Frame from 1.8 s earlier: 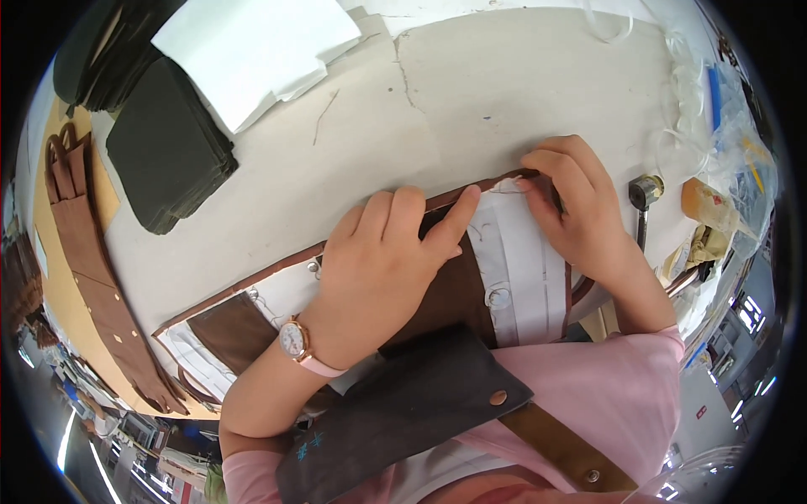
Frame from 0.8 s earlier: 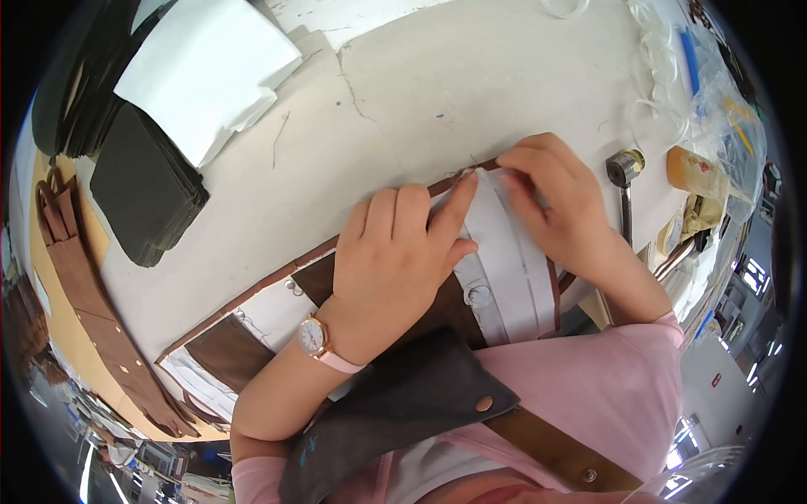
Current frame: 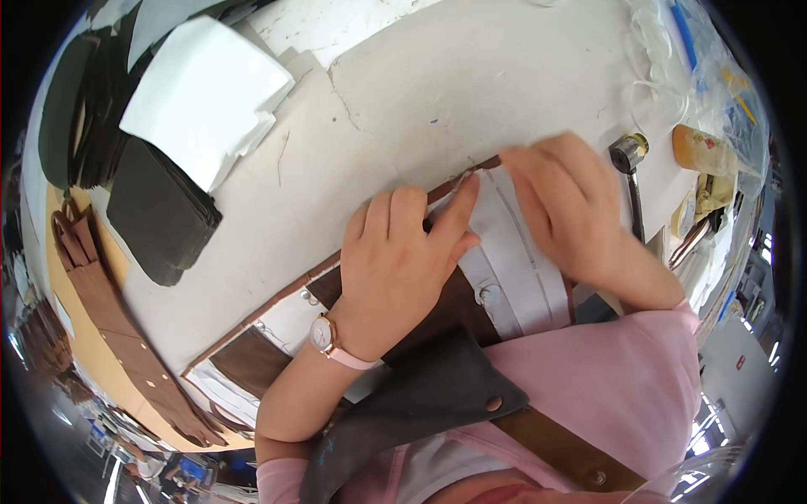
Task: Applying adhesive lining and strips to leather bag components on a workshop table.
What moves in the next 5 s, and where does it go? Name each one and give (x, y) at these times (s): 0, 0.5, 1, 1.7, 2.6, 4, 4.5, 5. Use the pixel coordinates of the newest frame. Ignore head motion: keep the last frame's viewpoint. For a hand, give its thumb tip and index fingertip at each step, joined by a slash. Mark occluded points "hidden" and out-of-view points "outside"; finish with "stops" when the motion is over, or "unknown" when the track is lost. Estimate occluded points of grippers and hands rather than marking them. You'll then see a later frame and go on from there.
brown leather bag panel with white lining: (351, 330) (354, 337) (349, 337) (335, 344) (344, 337) stops
left hand: (458, 237)/(469, 188) (449, 189)/(471, 171) (443, 168)/(451, 161) (418, 243)/(456, 197) (413, 249)/(435, 203) (418, 241)/(470, 188) (410, 241)/(464, 190) (409, 242)/(454, 195)
right hand: (518, 187)/(512, 160) (486, 240)/(483, 197) (463, 266)/(470, 206) (477, 251)/(477, 192) (485, 195)/(471, 191) (510, 183)/(493, 165) (514, 191)/(496, 173) (508, 200)/(491, 182)

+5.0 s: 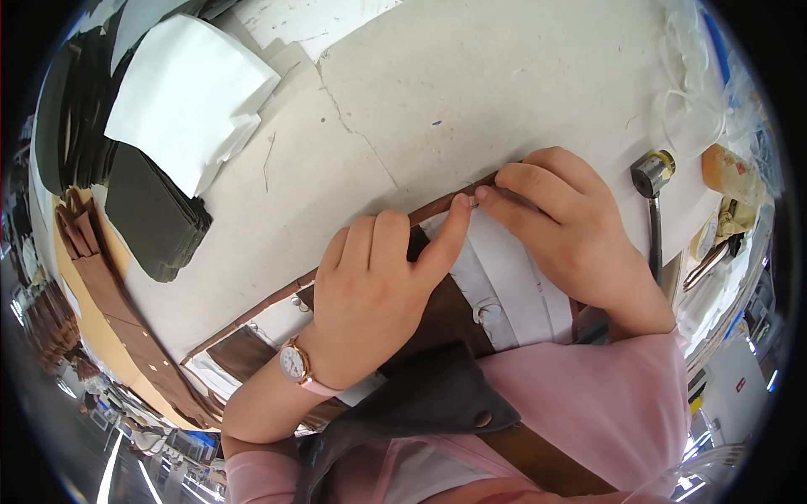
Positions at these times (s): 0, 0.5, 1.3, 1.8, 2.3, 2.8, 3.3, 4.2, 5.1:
brown leather bag panel with white lining: (333, 345) (334, 346) (336, 353) (342, 360) (342, 360) (342, 360) (342, 360) (345, 358) hidden
metal hammer with black handle: (656, 227) (656, 227) (656, 227) (653, 200) (366, 325) (316, 371) (209, 370) (397, 314) (654, 387)
left hand: (405, 252)/(455, 205) (407, 254)/(448, 207) (250, 338)/(230, 321) (241, 354)/(207, 344) (239, 341)/(209, 329) (235, 343)/(208, 332) (234, 341)/(208, 330) (223, 366)/(194, 368) unknown
right hand: (515, 215)/(497, 195) (510, 226)/(495, 195) (514, 186)/(489, 173) (647, 192)/(654, 185) (369, 275)/(413, 260) (336, 325)/(396, 294) (237, 328)/(288, 301) (397, 265)/(444, 231) (545, 327)/(546, 275)

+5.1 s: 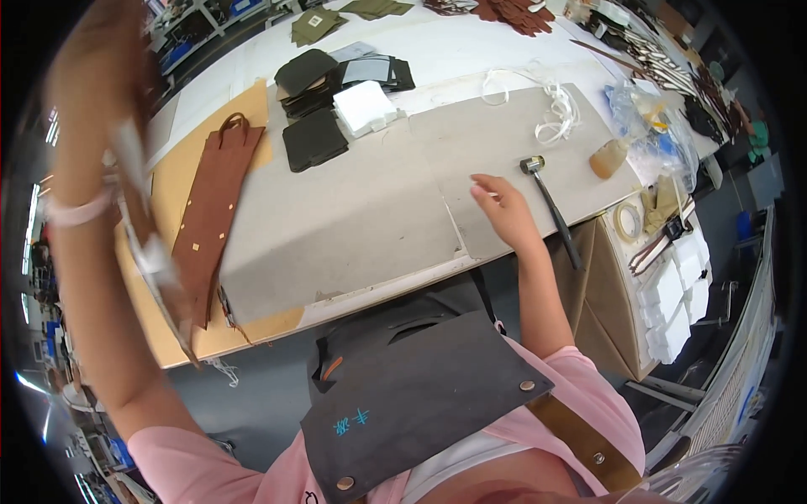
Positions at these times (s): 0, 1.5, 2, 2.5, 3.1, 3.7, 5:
tangled bunch of white strips: (557, 113) (557, 113) (521, 123) (514, 147) (471, 141) (494, 103) (378, 134)
right hand: (473, 189)/(473, 179) (557, 150)/(559, 150) (508, 163)/(499, 166) (471, 217)/(468, 227) (495, 189)/(486, 185) (501, 90)/(493, 87) (395, 208)/(385, 141)

